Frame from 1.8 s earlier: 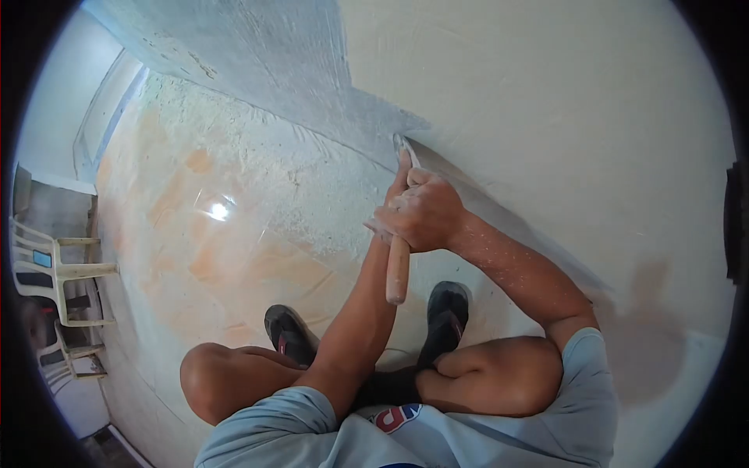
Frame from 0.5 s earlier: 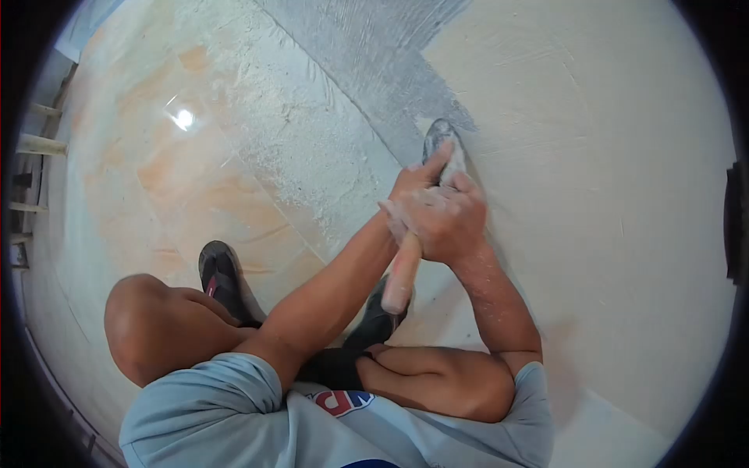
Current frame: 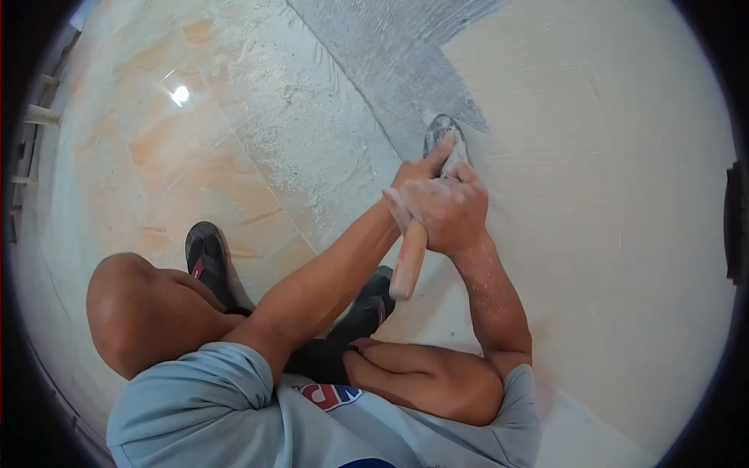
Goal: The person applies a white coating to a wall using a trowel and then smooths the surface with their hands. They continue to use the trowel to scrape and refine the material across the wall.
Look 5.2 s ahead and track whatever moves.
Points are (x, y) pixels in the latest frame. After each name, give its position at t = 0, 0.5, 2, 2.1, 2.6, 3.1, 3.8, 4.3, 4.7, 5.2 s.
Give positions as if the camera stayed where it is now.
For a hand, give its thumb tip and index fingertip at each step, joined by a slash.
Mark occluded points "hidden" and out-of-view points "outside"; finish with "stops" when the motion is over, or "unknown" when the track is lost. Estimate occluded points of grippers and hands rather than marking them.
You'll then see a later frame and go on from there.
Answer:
metal trowel with wooden handle: (429, 199) (414, 188) (429, 197) (422, 192) (429, 196) (439, 193) (417, 192) (406, 186) (409, 192) (413, 194)
left hand: (443, 136)/(455, 168) (448, 160)/(435, 167) (447, 139)/(451, 175) (447, 139)/(450, 174) (456, 140)/(448, 171) (451, 132)/(448, 166) (441, 137)/(438, 174) (438, 134)/(431, 171) (438, 136)/(434, 170) (431, 139)/(436, 168)
right hand: (390, 195)/(412, 208) (377, 187)/(401, 197) (387, 191)/(416, 210) (384, 184)/(409, 196) (393, 180)/(421, 203) (395, 179)/(425, 199) (384, 182)/(409, 200) (374, 179)/(400, 188) (374, 182)/(398, 189) (381, 182)/(407, 192)

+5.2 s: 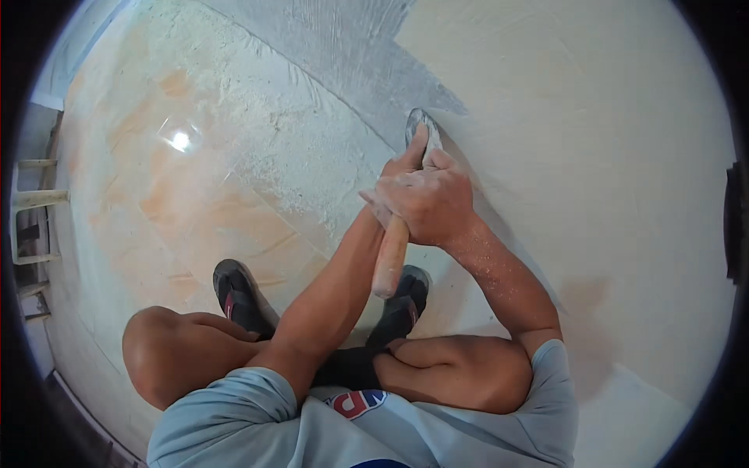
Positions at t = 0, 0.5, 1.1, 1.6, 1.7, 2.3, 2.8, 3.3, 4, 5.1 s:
metal trowel with wooden handle: (408, 195) (408, 194) (427, 198) (424, 193) (422, 194) (414, 195) (424, 212) (432, 206) (423, 205) (418, 202)
left hand: (418, 133)/(431, 161) (428, 137)/(434, 162) (443, 133)/(440, 166) (426, 125)/(438, 165) (440, 137)/(435, 170) (413, 134)/(424, 148) (425, 154)/(436, 157) (432, 150)/(437, 152) (427, 134)/(452, 146) (423, 137)/(437, 143)
right hand: (368, 194)/(396, 198) (367, 198)/(396, 199) (388, 200)/(413, 212) (382, 199)/(409, 205) (378, 198)/(405, 208) (426, 207)/(427, 160) (434, 177)/(432, 156) (441, 167)/(436, 139) (436, 157)/(433, 127) (429, 151)/(426, 120)

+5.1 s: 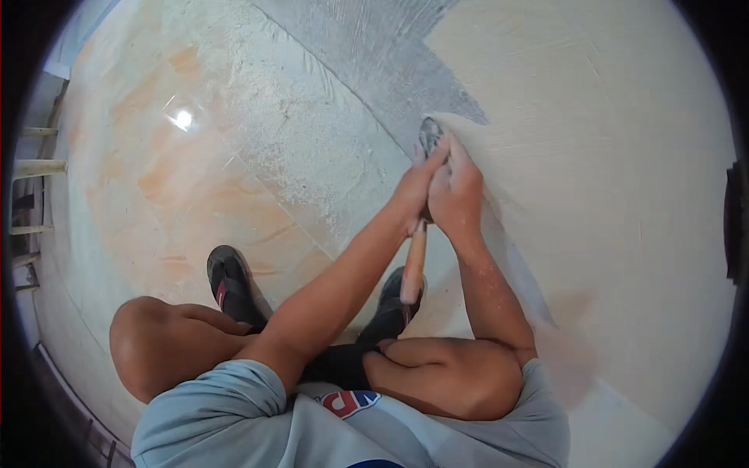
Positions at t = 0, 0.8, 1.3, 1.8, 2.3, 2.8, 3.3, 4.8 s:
left hand: (438, 140)/(449, 147) (444, 159)/(416, 150) (431, 155)/(409, 142) (426, 160)/(403, 144) (430, 162)/(403, 146) (430, 157)/(410, 145) (434, 156)/(414, 141) (432, 153)/(430, 143)
right hand: (443, 156)/(443, 123) (449, 173)/(440, 152) (445, 168)/(431, 165) (439, 162)/(426, 159) (442, 164)/(429, 163) (441, 164)/(428, 163) (452, 168)/(434, 164) (454, 167)/(440, 165)

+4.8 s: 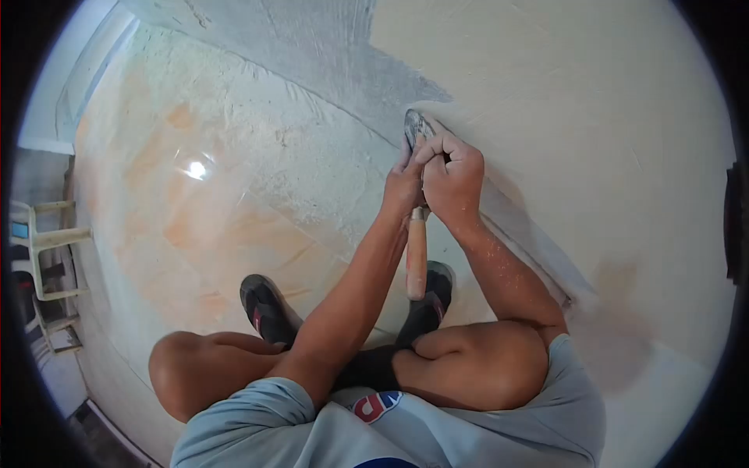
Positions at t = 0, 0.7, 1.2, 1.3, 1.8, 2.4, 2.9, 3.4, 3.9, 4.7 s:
metal trowel with wooden handle: (419, 199) (414, 199) (409, 195) (414, 197) (414, 192) (419, 215) (435, 202) (439, 203) (439, 203) (426, 197)
left hand: (419, 144)/(418, 135) (423, 148)/(412, 135) (417, 150)/(407, 134) (417, 150)/(408, 136) (411, 137)/(410, 136) (406, 168)/(409, 168) (461, 175)/(406, 146) (462, 174)/(413, 137) (460, 172)/(420, 136) (449, 164)/(410, 132)
right hand: (436, 151)/(421, 152) (438, 162)/(428, 165) (431, 156)/(419, 160) (432, 157)/(420, 160) (423, 149)/(416, 159) (415, 199)/(421, 177) (437, 193)/(434, 194) (438, 189)/(436, 190) (441, 188)/(436, 188) (430, 184)/(430, 184)

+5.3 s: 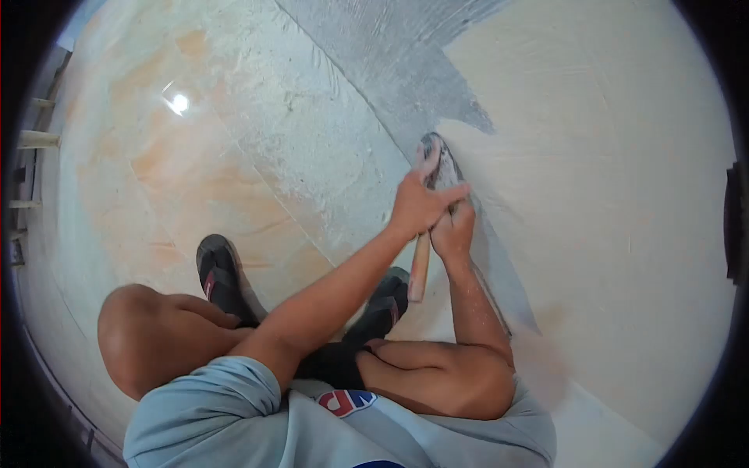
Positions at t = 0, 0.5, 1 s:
metal trowel with wooden handle: (431, 211) (442, 220) (449, 220)
left hand: (465, 190)/(435, 143) (475, 193)/(441, 147) (482, 193)/(448, 153)
right hand: (437, 202)/(437, 200) (447, 202)/(447, 205) (457, 205)/(453, 204)

